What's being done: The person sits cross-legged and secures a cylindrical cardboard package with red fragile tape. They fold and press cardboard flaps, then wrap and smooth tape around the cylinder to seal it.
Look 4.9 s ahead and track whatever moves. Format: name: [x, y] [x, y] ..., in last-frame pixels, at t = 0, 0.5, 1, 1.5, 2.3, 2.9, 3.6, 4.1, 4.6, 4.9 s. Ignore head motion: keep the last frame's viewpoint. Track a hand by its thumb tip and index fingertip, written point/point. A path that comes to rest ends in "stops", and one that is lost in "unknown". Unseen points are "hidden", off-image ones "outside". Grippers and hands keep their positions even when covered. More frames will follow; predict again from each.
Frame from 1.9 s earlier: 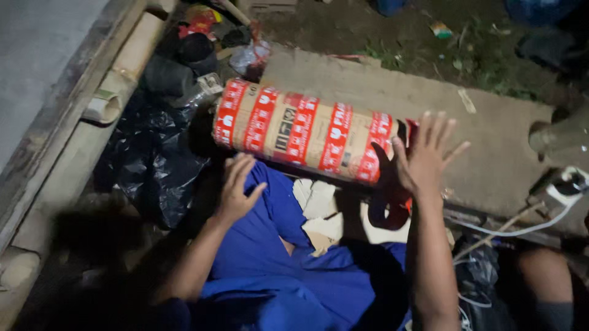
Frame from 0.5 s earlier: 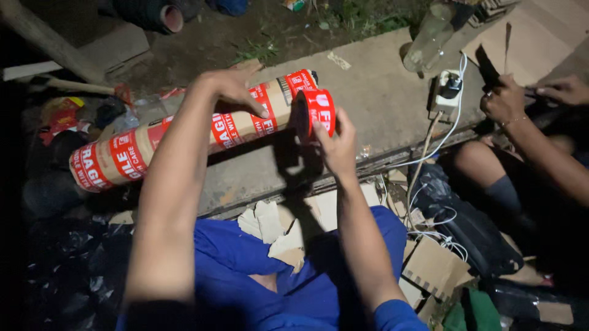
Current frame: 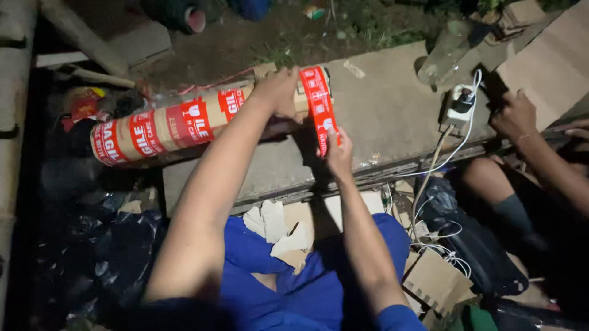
cylindrical cardboard package with red fragile tape: [210, 118] [222, 129] [229, 156] [220, 128] [215, 128] [210, 124] [215, 127] [225, 122] [226, 111] [215, 111]
roll of red fragile tape: [327, 140] [332, 166] [338, 159] [320, 99] [310, 92] [316, 88] [314, 95] [327, 159] [321, 163] [320, 128]
left hand: [296, 117]/[298, 56] [296, 146]/[323, 84] [299, 153]/[318, 102] [297, 155]/[291, 103] [292, 157]/[291, 111] [289, 160]/[294, 111] [293, 153]/[293, 105] [298, 153]/[295, 94] [295, 145]/[296, 86] [292, 115]/[298, 73]
right hand: [332, 118]/[323, 121] [335, 153]/[327, 156] [339, 151]/[333, 155] [323, 90]/[317, 88] [317, 93]/[308, 88] [328, 96]/[319, 88] [321, 83]/[314, 87] [329, 147]/[321, 151] [326, 155]/[319, 158] [325, 124]/[318, 121]

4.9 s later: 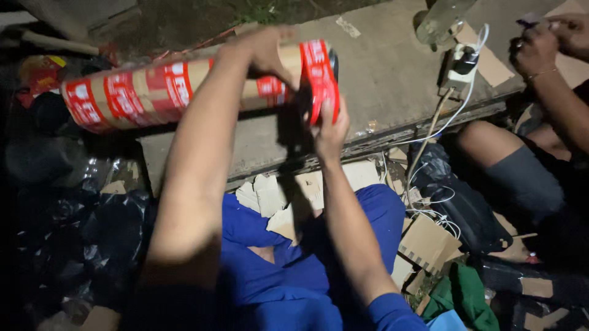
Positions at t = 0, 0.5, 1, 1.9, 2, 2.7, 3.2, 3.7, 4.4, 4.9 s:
cylindrical cardboard package with red fragile tape: [201, 86] [201, 72] [199, 63] [194, 111] [191, 104] [185, 104] [185, 104] [185, 104] [185, 104] [191, 114]
roll of red fragile tape: [322, 101] [322, 86] [315, 88] [315, 122] [320, 113] [313, 124] [317, 126] [315, 109] [322, 122] [322, 131]
small dark cutter blade: hidden hidden [347, 127] hidden hidden hidden hidden [384, 67] [328, 52] [314, 39]
left hand: [289, 87]/[292, 35] [283, 83]/[288, 16] [285, 78]/[303, 1] [288, 109]/[319, 37] [293, 108]/[333, 47] [320, 134]/[310, 94] [320, 132]/[316, 87] [320, 115]/[313, 72] [332, 126]/[312, 87] [328, 133]/[332, 102]
right hand: [328, 98]/[320, 93] [327, 77]/[320, 86] [320, 72]/[310, 81] [328, 101]/[317, 104] [328, 99]/[316, 101] [340, 104]/[329, 102] [348, 113]/[350, 108] [384, 75]/[390, 69] [340, 69]/[334, 71] [312, 70]/[319, 35]

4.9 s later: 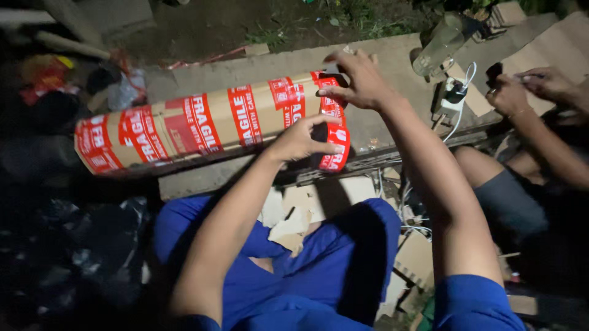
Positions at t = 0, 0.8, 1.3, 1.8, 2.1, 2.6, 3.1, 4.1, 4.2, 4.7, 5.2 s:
cylindrical cardboard package with red fragile tape: [210, 124] [215, 113] [213, 115] [215, 115] [211, 117] [200, 123] [233, 159] [238, 105] [238, 105] [238, 105] [258, 110]
roll of red fragile tape: [331, 147] [203, 49] [227, 55] [233, 57] [235, 64] [247, 114] [248, 250] [288, 232] [296, 228] [364, 122] [376, 123]
small dark cutter blade: [329, 67] [335, 73] [327, 73] hidden hidden hidden [347, 110] [347, 110] [347, 110] hidden hidden
left hand: [338, 149]/[341, 122] [169, 46]/[199, 32] [192, 41]/[217, 37] [198, 41]/[225, 38] [201, 48]/[229, 43] [219, 105]/[240, 89] [236, 237]/[261, 198] [299, 250]/[282, 208] [307, 255]/[298, 219] [248, 229]/[228, 207] [190, 111]/[176, 113]
right hand: [325, 93]/[332, 65] [318, 99]/[321, 62] [311, 108]/[318, 67] [329, 120]/[322, 66] [348, 99]/[362, 73] [295, 86]/[301, 56] [315, 168]/[307, 131] [292, 226]/[290, 198] [302, 230]/[303, 196] [356, 145]/[357, 119] [300, 257]/[291, 248]

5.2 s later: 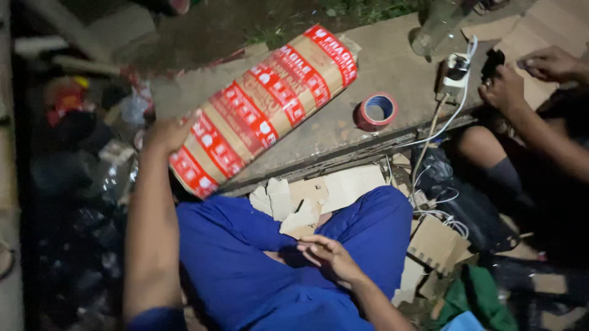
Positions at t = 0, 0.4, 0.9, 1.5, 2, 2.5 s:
cylindrical cardboard package with red fragile tape: [262, 109] [293, 157] [274, 151] [263, 156] [263, 167] [274, 143]
left hand: [198, 116]/[187, 119] [276, 209]/[273, 199] [302, 192]/[307, 193] [249, 99]/[238, 87] [281, 160]/[275, 136] [267, 179]/[274, 111]
right hand: [315, 247]/[306, 239] [375, 193]/[336, 189] [391, 204]/[360, 188] [381, 186]/[359, 171] [357, 199]/[332, 184] [373, 169]/[354, 153]

